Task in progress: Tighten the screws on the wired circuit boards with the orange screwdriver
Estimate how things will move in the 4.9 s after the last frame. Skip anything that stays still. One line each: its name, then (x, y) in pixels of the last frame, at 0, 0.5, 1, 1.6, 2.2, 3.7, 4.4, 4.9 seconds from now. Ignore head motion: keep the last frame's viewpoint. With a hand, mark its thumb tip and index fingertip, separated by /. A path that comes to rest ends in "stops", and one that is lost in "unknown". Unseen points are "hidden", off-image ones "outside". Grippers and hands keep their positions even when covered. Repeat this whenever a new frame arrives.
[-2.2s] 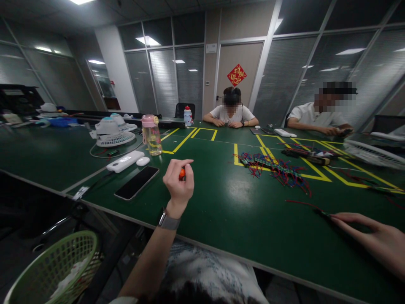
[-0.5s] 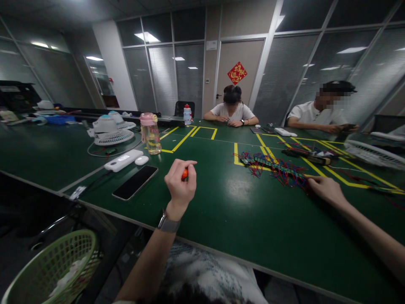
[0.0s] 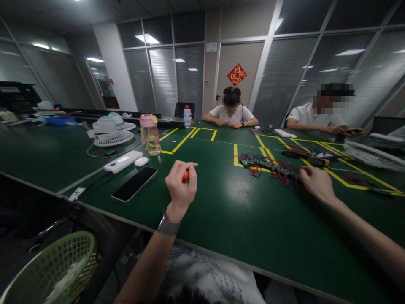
orange screwdriver: (185, 176) (186, 176) (187, 176) (187, 176) (187, 176) (203, 166) (214, 183) (224, 169)
small wired circuit board: (244, 161) (241, 161) (241, 162) (240, 163) (240, 162) (217, 200) stops
left hand: (192, 167)/(197, 168) (193, 168)/(198, 168) (193, 168)/(198, 168) (193, 168)/(198, 168) (193, 168)/(198, 168) (211, 162)/(211, 165) (220, 164)/(223, 167) (232, 167)/(235, 165)
right hand: (300, 170)/(297, 173) (243, 164)/(242, 165) (244, 164)/(242, 164) (243, 165)/(241, 164) (244, 164)/(243, 165) (219, 205)/(213, 203) stops

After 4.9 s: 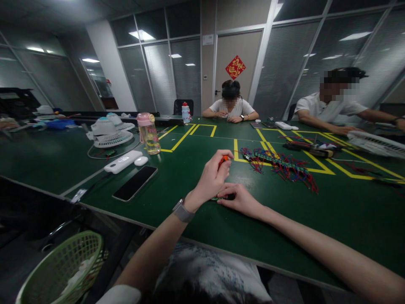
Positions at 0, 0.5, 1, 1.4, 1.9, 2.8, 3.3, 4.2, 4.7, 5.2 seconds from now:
left hand: (231, 162)/(234, 160) (229, 167)/(229, 157) (227, 165)/(226, 159) (229, 165)/(230, 159) (224, 167)/(226, 158) (229, 157)/(236, 155) (227, 160)/(232, 156) (225, 160)/(225, 155) (228, 160)/(230, 154) (221, 156)/(224, 151)

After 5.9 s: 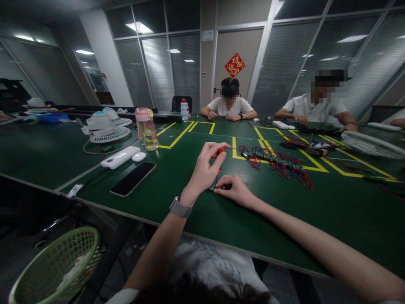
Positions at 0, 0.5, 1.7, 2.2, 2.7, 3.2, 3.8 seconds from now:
orange screwdriver: (220, 162) (216, 162) (214, 162) (216, 163) (216, 162) (212, 163) (209, 157)
left hand: (226, 154)/(231, 150) (218, 151)/(226, 145) (217, 151)/(223, 145) (219, 151)/(226, 144) (224, 152)/(219, 150) (210, 153)/(218, 146) (209, 144)/(214, 140)

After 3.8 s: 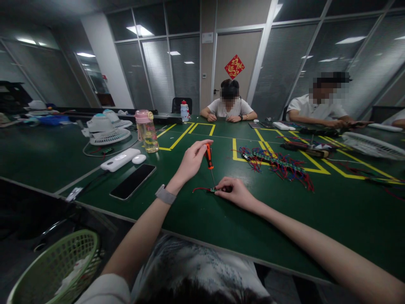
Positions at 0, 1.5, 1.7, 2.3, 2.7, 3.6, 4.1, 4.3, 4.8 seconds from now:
orange screwdriver: (209, 160) (214, 166) (212, 166) (212, 168) (212, 167) (214, 168) (209, 168) stops
left hand: (209, 147)/(214, 143) (218, 158)/(221, 148) (216, 157)/(218, 144) (214, 157)/(219, 147) (212, 155)/(218, 147) (217, 159)/(222, 148) (216, 158)/(217, 149) (214, 156)/(220, 145) (216, 157)/(217, 150)

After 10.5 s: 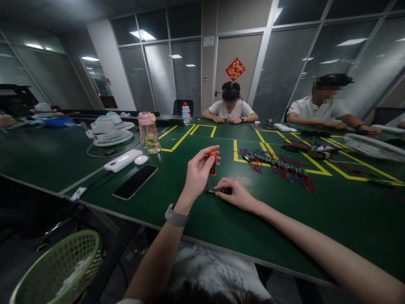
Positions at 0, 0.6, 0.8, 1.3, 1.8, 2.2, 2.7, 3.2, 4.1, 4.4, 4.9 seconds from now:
left hand: (215, 157)/(219, 148) (213, 155)/(219, 148) (217, 158)/(218, 149) (215, 157)/(219, 148) (208, 153)/(213, 145) (210, 155)/(213, 145) (215, 157)/(215, 149) (213, 156)/(217, 148) (215, 157)/(217, 148) stops

